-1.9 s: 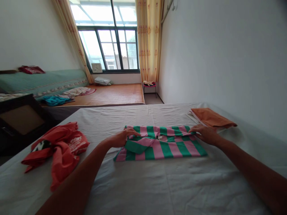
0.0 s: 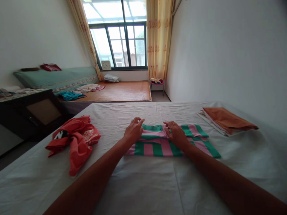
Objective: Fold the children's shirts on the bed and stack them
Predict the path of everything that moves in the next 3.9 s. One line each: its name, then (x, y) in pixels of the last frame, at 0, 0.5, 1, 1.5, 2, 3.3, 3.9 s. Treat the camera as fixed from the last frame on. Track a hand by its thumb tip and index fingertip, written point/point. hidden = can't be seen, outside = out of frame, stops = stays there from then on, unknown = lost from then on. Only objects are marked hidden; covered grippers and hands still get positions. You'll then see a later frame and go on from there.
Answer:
green and pink striped shirt: (170, 143) (173, 144) (173, 144) (171, 144) (162, 145) (145, 143) (166, 124)
left hand: (143, 128)/(146, 121) (152, 138)/(150, 130) (149, 136)/(147, 128) (149, 136)/(147, 128) (145, 129)/(147, 128) (134, 132)/(139, 124) (132, 127)/(135, 119)
right hand: (164, 129)/(161, 124) (158, 142)/(159, 132) (180, 137)/(179, 129) (200, 133)/(207, 133) (192, 129)/(195, 130) (160, 133)/(163, 126) (168, 114)/(167, 113)

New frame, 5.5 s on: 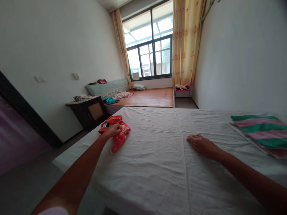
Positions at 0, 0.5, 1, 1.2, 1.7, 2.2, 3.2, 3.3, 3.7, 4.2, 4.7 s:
red printed T-shirt: (117, 130) (175, 138) (179, 135) (189, 134) (183, 124) (182, 130) (169, 138) (173, 139) (173, 145) (174, 147) (174, 147)
left hand: (119, 130)/(118, 130) (173, 127)/(174, 127) (162, 140)/(162, 139) (156, 116)/(155, 116) (142, 104)/(142, 102) (152, 126)/(155, 125) (132, 153)/(137, 153) (135, 153)/(136, 155) (146, 133)/(149, 133) (144, 118)/(146, 117) (155, 118)/(159, 116)
right hand: (192, 143)/(186, 141) (195, 132)/(195, 125) (204, 127)/(201, 126) (218, 124)/(211, 117) (206, 106)/(208, 93) (167, 146)/(162, 141) (222, 155)/(216, 154) (240, 171)/(242, 171) (209, 137)/(204, 131) (214, 114)/(213, 109) (167, 127)/(165, 123)

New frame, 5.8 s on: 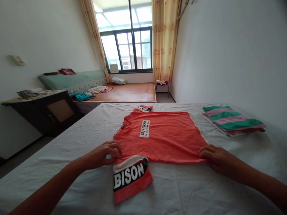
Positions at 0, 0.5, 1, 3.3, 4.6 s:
red printed T-shirt: (159, 136) (158, 124) (159, 125) (163, 129) (161, 130)
left hand: (116, 160)/(121, 162) (130, 116)/(130, 120) unknown
right hand: (208, 162)/(202, 162) (191, 117)/(190, 120) (193, 127)/(191, 120) (184, 114)/(185, 111) (198, 124)/(191, 122)

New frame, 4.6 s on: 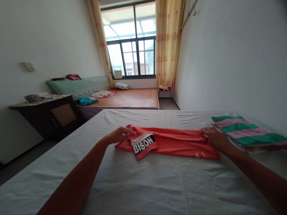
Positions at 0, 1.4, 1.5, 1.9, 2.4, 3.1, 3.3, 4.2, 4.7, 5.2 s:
red printed T-shirt: (167, 142) (165, 141) (164, 140) (164, 141) (164, 140) (164, 140) (164, 140) (151, 141) (152, 141) (133, 139)
left hand: (129, 137)/(135, 135) (139, 148)/(141, 147) (142, 137)/(143, 138) (135, 132)/(137, 128) (154, 140)/(159, 135) (156, 142)/(158, 136) (155, 142)/(158, 136) (155, 143)/(158, 135) (147, 129)/(150, 125) (132, 120)/(137, 126)
right hand: (209, 136)/(201, 134) (186, 139)/(183, 133) (186, 139)/(182, 133) (186, 139)/(183, 133) (186, 139)/(182, 132) (197, 136)/(194, 131) (202, 135)/(203, 130) (164, 130)/(169, 131) (175, 142)/(178, 144) (137, 125)/(139, 125)

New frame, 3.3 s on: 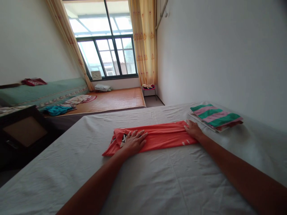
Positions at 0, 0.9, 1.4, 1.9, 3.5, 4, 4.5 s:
red printed T-shirt: (153, 137) (141, 141) (142, 141) (122, 143) (123, 142) (176, 98) (219, 111)
left hand: (146, 141)/(148, 134) (145, 141)/(148, 134) (135, 130)/(138, 125) (119, 124)/(125, 129) (121, 130)/(121, 126) (121, 129)/(121, 126) (125, 133)/(126, 130)
right hand: (185, 126)/(185, 121) (152, 128)/(157, 128) (164, 137)/(166, 138) (124, 128)/(127, 127) (127, 133)/(129, 133) (182, 101)/(182, 98) (226, 114)/(232, 108)

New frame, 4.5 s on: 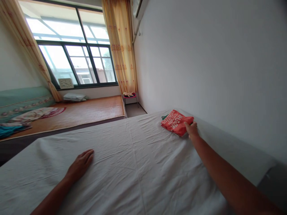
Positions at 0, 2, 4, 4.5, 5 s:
green and pink striped shirt: (164, 118) (164, 118) (170, 130) (131, 141) (125, 177)
red printed T-shirt: (177, 122) (180, 121) (176, 120) (138, 126) (129, 152)
folded orange and white shirts: (187, 133) (187, 133) (177, 135) (140, 148) (141, 176)
left hand: (92, 156)/(94, 152) (95, 169)/(98, 159) (91, 171)/(97, 162) (90, 173)/(96, 165) (89, 175)/(96, 165)
right hand: (184, 123)/(188, 117) (168, 136)/(165, 129) (183, 117)/(183, 118) (149, 132)/(146, 129) (141, 145)/(139, 142)

